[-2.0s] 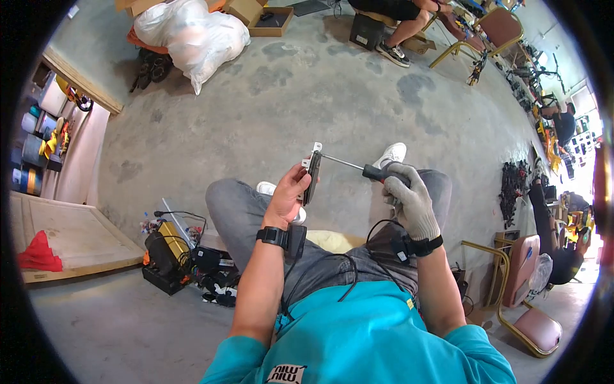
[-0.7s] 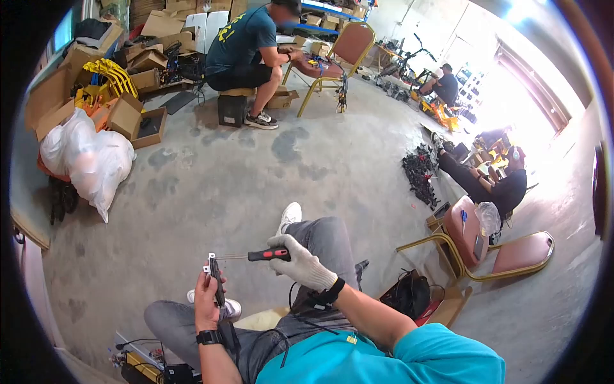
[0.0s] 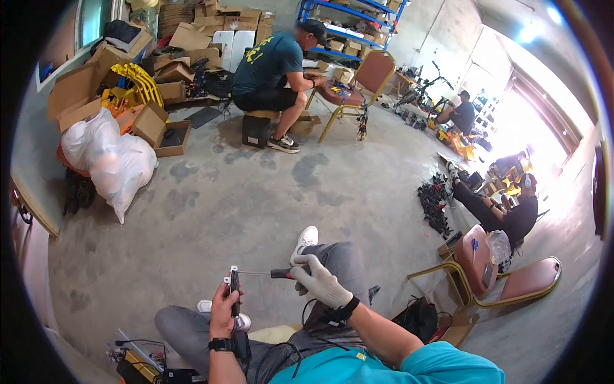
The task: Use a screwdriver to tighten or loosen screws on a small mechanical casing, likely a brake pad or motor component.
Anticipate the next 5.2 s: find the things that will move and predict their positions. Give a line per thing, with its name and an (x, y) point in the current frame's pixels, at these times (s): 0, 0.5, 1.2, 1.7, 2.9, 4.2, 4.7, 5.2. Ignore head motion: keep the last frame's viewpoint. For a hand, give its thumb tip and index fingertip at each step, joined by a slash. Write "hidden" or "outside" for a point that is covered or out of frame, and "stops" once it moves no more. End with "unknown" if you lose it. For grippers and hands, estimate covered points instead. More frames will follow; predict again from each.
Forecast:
black and red screwdriver: (278, 274) (277, 274) (276, 273) (278, 274) (278, 274) (269, 265) (254, 261) (257, 261)
black oval casing with metal tabs: (234, 291) (234, 288) (235, 287) (235, 287) (234, 291) (227, 285) (220, 282) (221, 281)
left hand: (235, 295)/(228, 277) (236, 292)/(230, 275) (237, 292)/(231, 273) (237, 292)/(232, 274) (236, 293)/(230, 275) (229, 288)/(222, 271) (222, 285)/(216, 272) (221, 284)/(216, 272)
right hand: (290, 278)/(294, 263) (292, 278)/(295, 262) (291, 270)/(295, 258) (295, 276)/(294, 264) (295, 275)/(297, 260) (284, 259)/(286, 255) (265, 257)/(269, 254) (268, 254)/(268, 257)

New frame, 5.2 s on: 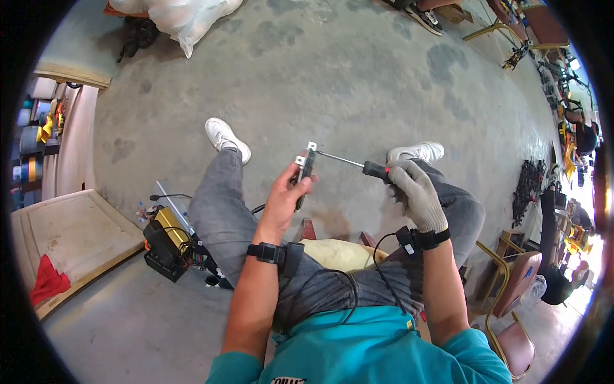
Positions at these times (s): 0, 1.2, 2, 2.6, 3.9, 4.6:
black and red screwdriver: (371, 169) (339, 156) (366, 174) (371, 219) (378, 229) (383, 226)
black oval casing with metal tabs: (306, 173) (297, 179) (297, 188) (302, 197) (308, 197) (312, 198)
left hand: (305, 179)/(302, 156) (300, 182)/(295, 168) (303, 182)/(307, 178) (310, 194)/(311, 190) (315, 197)/(318, 195) (319, 203)/(325, 191)
right hand: (393, 171)/(387, 169) (343, 155)/(346, 158) (384, 181)/(379, 173) (393, 231)/(387, 214) (400, 243)/(395, 225) (403, 240)/(402, 221)

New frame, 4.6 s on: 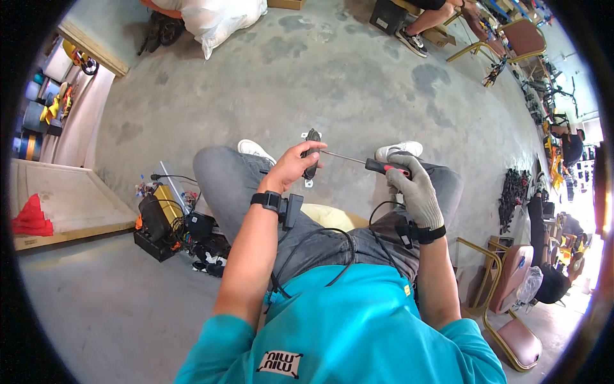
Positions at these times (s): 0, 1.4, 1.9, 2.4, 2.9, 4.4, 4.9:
left hand: (318, 158)/(323, 151) (311, 143)/(318, 140) stops

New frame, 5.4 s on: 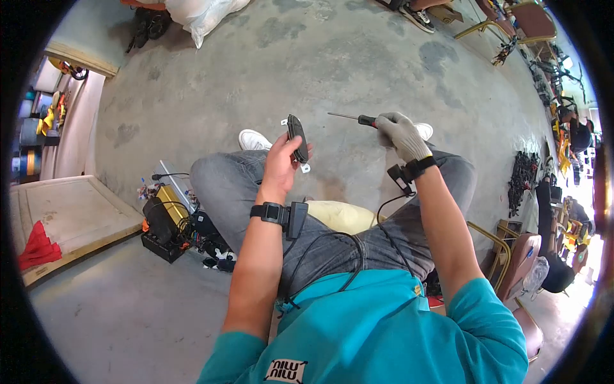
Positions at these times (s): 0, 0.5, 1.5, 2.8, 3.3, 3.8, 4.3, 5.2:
black and red screwdriver: (365, 120) (347, 125) (349, 123) (372, 155) (370, 154) (371, 152) (369, 153) (375, 153)
black oval casing with metal tabs: (297, 139) (304, 142) (308, 140) (308, 144) (308, 144) (309, 145) (309, 146) (308, 132)
left hand: (289, 134)/(297, 132) (305, 149)/(302, 135) (311, 145)/(315, 140) (310, 142)/(312, 142) (308, 139)/(310, 142) (307, 139)/(309, 141) (310, 140)/(311, 144) (292, 135)/(304, 121)
right hand: (379, 120)/(377, 122) (351, 126)/(354, 128) (356, 123)/(357, 125) (392, 167)/(385, 152) (391, 168)/(386, 152) (390, 166)/(386, 150) (390, 167)/(387, 150) (399, 162)/(393, 151)

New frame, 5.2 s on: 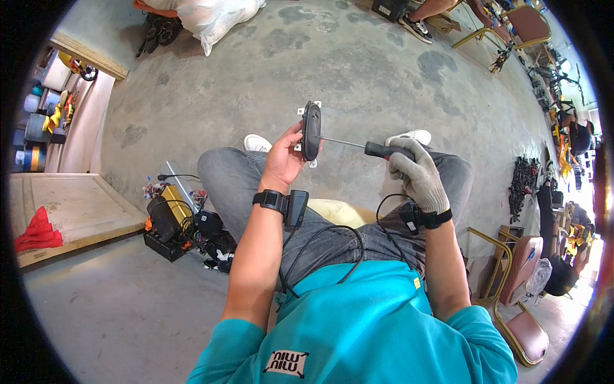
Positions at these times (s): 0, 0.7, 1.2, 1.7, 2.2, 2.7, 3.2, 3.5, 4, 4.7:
left hand: (296, 133)/(307, 121) (304, 136)/(307, 123) (304, 137)/(308, 125) (305, 140)/(308, 127) stops

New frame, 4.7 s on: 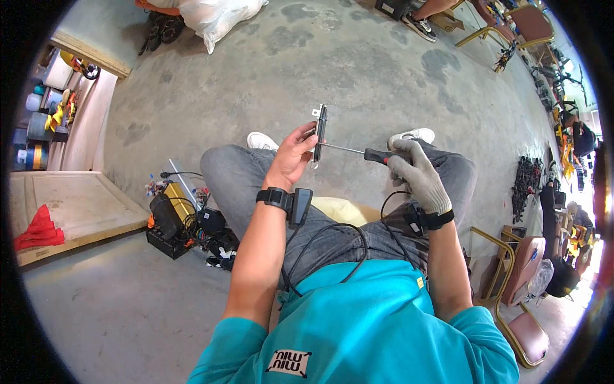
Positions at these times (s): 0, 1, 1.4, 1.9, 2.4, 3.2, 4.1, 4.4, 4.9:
black and red screwdriver: (372, 155) (388, 136) (369, 141) (368, 151) (365, 153) (352, 166) (358, 180) (344, 173) (361, 149)
black oval casing with metal tabs: (319, 134) (297, 126) (131, 207) (176, 250) hidden hidden hidden hidden hidden
black oval casing with metal tabs: hidden hidden hidden hidden hidden hidden hidden (258, 267) (203, 229)
left hand: (314, 137)/(315, 124) (286, 128)/(295, 118) (122, 219)/(126, 200) (183, 253)/(178, 250) (202, 254)/(201, 254) (223, 254)/(220, 256) (228, 262)/(222, 260) (257, 271)/(254, 271) (208, 248)/(204, 229)
right hand: (393, 157)/(394, 151) (409, 139)/(394, 154) (385, 139)/(376, 150) (381, 146)/(376, 158) (377, 147)/(374, 161) (361, 158)/(362, 170) (350, 165)/(357, 176) (349, 164)/(353, 174) (370, 147)/(366, 155)

